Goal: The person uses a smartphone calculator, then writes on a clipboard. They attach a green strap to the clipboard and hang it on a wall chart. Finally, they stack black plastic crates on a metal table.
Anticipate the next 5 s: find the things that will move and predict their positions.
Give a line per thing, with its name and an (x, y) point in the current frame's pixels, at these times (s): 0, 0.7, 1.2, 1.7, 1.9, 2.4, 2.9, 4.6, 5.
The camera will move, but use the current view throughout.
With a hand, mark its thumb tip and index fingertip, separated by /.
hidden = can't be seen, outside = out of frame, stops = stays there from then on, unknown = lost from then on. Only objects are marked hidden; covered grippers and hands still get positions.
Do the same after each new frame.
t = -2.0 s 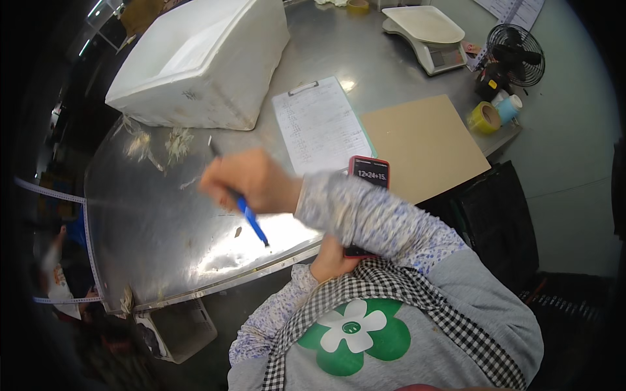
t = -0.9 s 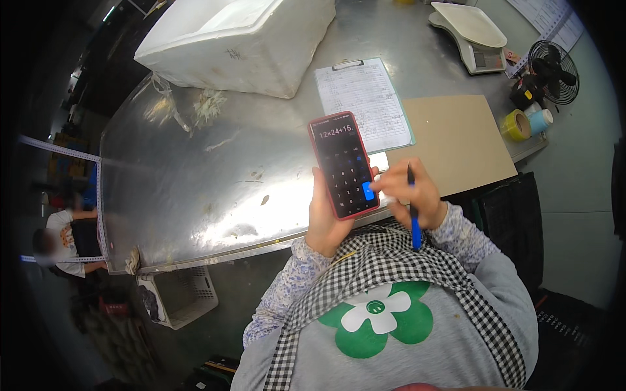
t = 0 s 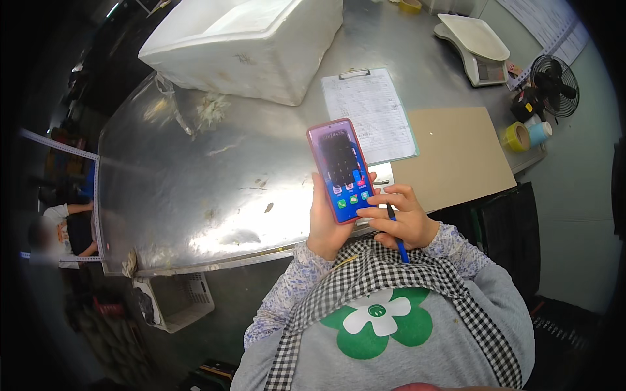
blue ballpoint pen: (396, 231) (410, 201) (372, 232) (443, 215) (436, 233) (431, 276) (386, 293) hidden hidden
smartphone in red case: (341, 171) (319, 192) (268, 240) (305, 257) (324, 266) (381, 299) (367, 283) hidden hidden
left hand: (313, 173)/(352, 158) (286, 193)/(333, 174) (232, 256)/(281, 215) (278, 255)/(315, 238) (296, 267)/(336, 243) (360, 291)/(390, 296) (361, 270)/(374, 280) (318, 199)/(322, 188) (321, 199)/(324, 188)
right hand: (376, 237)/(373, 223) (391, 193)/(385, 177) (351, 244)/(347, 243) (426, 209)/(421, 206) (419, 224)/(416, 221) (420, 265)/(419, 262) (384, 286)/(380, 284) (346, 214)/(344, 208) (339, 201)/(338, 193)

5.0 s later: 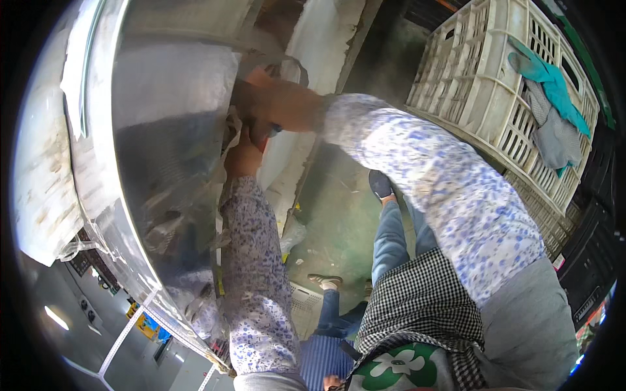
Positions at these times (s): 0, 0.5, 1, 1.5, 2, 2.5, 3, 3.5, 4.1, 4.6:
green clipboard with papers: (80, 64) (80, 64) (80, 64) (135, 17) (135, 5) hidden hidden hidden hidden hidden
left hand: (255, 137)/(245, 120) (260, 151)/(243, 134) (140, 352)/(129, 293) (81, 154)/(97, 135) (69, 98)/(83, 89) unknown
right hand: (264, 116)/(251, 109) (278, 137)/(264, 124) unknown

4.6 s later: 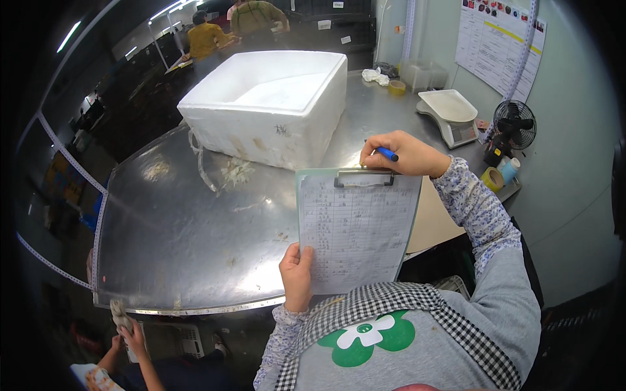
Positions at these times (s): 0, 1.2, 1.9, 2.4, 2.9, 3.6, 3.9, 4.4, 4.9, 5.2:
blue ballpoint pen: (381, 151) (416, 163) (412, 178) (377, 190) (376, 190) (403, 205) (405, 211) (396, 224) (354, 204) (363, 207)
green clipboard with papers: (356, 230) (378, 230) (398, 206) (364, 221) (368, 226) (356, 229) (356, 232) (341, 249) (296, 299) (256, 375)
left hand: (308, 248)/(312, 243) (322, 240)/(322, 245) (376, 208)/(378, 190) (366, 206)/(360, 203) (369, 205)/(361, 206) (326, 221)/(336, 211) (323, 225)/(327, 222) (315, 233)/(316, 230) (263, 311)/(260, 306) outside
right hand: (368, 163)/(368, 163) (413, 189)/(413, 177) (411, 201)/(415, 190) (378, 210)/(383, 200) (372, 212)/(373, 198) (386, 222)/(391, 211) (385, 228)/(391, 217) (374, 239)/(377, 230) (351, 205)/(350, 214) (360, 214)/(362, 210)

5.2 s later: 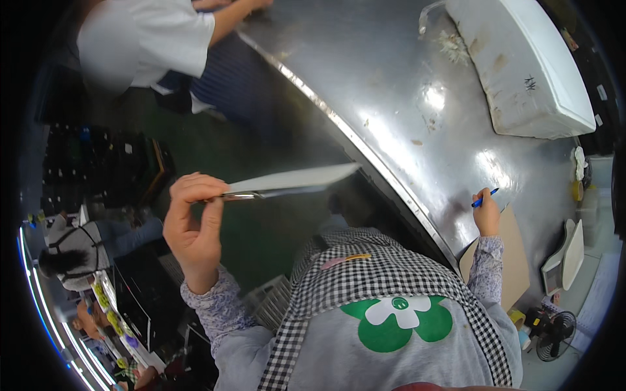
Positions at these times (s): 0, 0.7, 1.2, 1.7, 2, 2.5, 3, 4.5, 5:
blue ballpoint pen: (484, 197) (466, 213) (447, 191) stops
green clipboard with papers: (279, 183) (253, 205) (290, 209) (308, 209) (306, 211) (309, 222) (314, 222) (327, 136) (309, 125)
translucent white plastic box: hidden (335, 133) (335, 133) (335, 133) (335, 133) (325, 120) (317, 111) (307, 95) (307, 95)
yellow mesh bag: hidden (302, 114) (302, 114) (302, 114) (302, 114) (302, 114) (302, 114) (302, 114) (307, 75)
clear plastic bag: hidden (314, 126) (314, 126) (314, 126) (314, 126) (314, 126) (314, 126) hidden (329, 89)
left hand: (219, 196)/(218, 192) (238, 213)/(238, 212) (272, 219)/(274, 216) (293, 221)/(293, 218) (299, 225)/(300, 223) (302, 236)/(303, 233) (303, 234)/(304, 231) (326, 119)/(328, 119) (305, 111)/(306, 109)
right hand: (476, 196)/(481, 197) (459, 203)/(463, 205) (436, 213)/(442, 200) (363, 172)/(371, 164) (368, 136)/(376, 141) (366, 109)/(367, 109) (335, 104)/(346, 98) (337, 119)/(342, 113) (354, 76)/(369, 82)

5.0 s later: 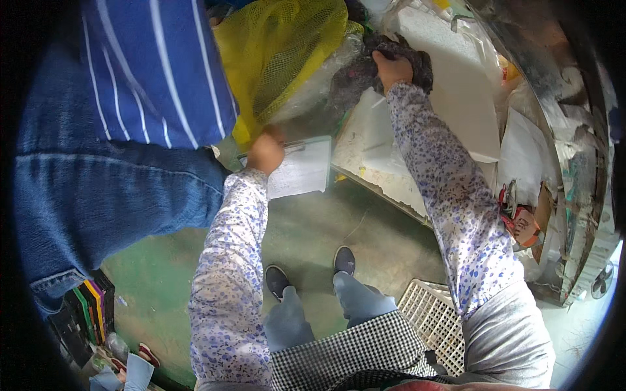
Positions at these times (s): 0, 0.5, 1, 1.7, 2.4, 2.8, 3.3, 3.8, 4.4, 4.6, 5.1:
green clipboard with papers: (293, 168) (281, 171) (273, 172) (273, 170) (250, 147) (265, 150) (277, 106) (240, 336) (330, 354) (349, 350) (375, 373)
green plastic strap: (345, 111) (345, 111) (345, 111) (345, 111) (365, 91) (357, 168) (389, 216) (388, 245) (371, 313) (382, 331) (417, 349)
translucent white plastic box: (396, 132) (396, 132) (396, 132) (410, 133) (428, 111) (428, 111) (428, 111) (428, 111) hidden hidden hidden
white plastic lid: (455, 93) (492, 110) (446, 94) (458, 96) (452, 72) hidden hidden hidden hidden hidden hidden
dark gray rag: (386, 68) (427, 26) (480, 109) (485, 144) (468, 154) (468, 154) (468, 154) (468, 154) (468, 154) (468, 154) hidden
yellow mesh bag: (274, 59) (264, 62) (268, 69) (255, 89) (253, 64) (260, 50) (244, 95) stops
clear plastic bag: (318, 83) (317, 90) (320, 96) (317, 95) (294, 95) (329, 103) (279, 192) stops
left hand: (275, 143)/(274, 137) (262, 156)/(264, 152) (252, 160)/(254, 156) (254, 155)/(251, 154) (225, 135)/(222, 135) (249, 98)/(253, 89) (220, 79)/(219, 77) (216, 355)/(218, 357) outside outside outside
right hand: (371, 50)/(392, 59) (530, 74)/(525, 62) (476, 144)/(491, 109) (456, 176)/(458, 140) (355, 110)/(364, 104) (371, 155)/(369, 155) (418, 256)/(408, 256) (402, 312)/(388, 317) outside outside (420, 353)/(407, 356)

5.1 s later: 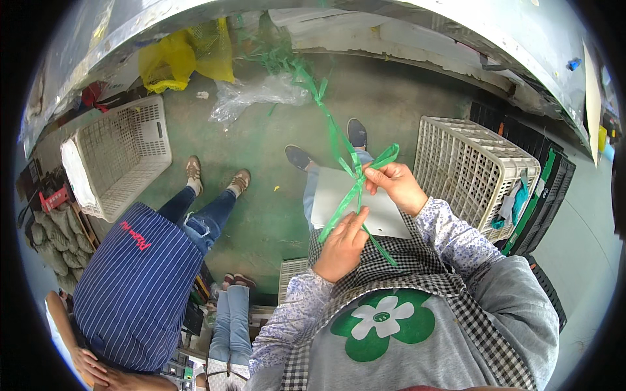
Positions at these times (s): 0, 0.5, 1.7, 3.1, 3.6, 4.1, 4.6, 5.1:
green clipboard with papers: (356, 203) (358, 191) outside stops
green plastic strap: (352, 166) (380, 149) (430, 149) (268, 211) (317, 389) outside (520, 165) (498, 29)
left hand: (359, 240)/(361, 236) (364, 239)/(372, 230) (404, 109)/(376, 88) (210, 323)/(217, 325) outside outside (509, 190)/(500, 147) (470, 24)/(455, 12)
right hand: (367, 173)/(361, 178) (393, 150)/(383, 150) (427, 162)/(422, 170) (413, 83)/(399, 96) (336, 388)/(290, 382) (428, 297)/(411, 273) (573, 156)/(535, 129) (514, 63)/(504, 33)

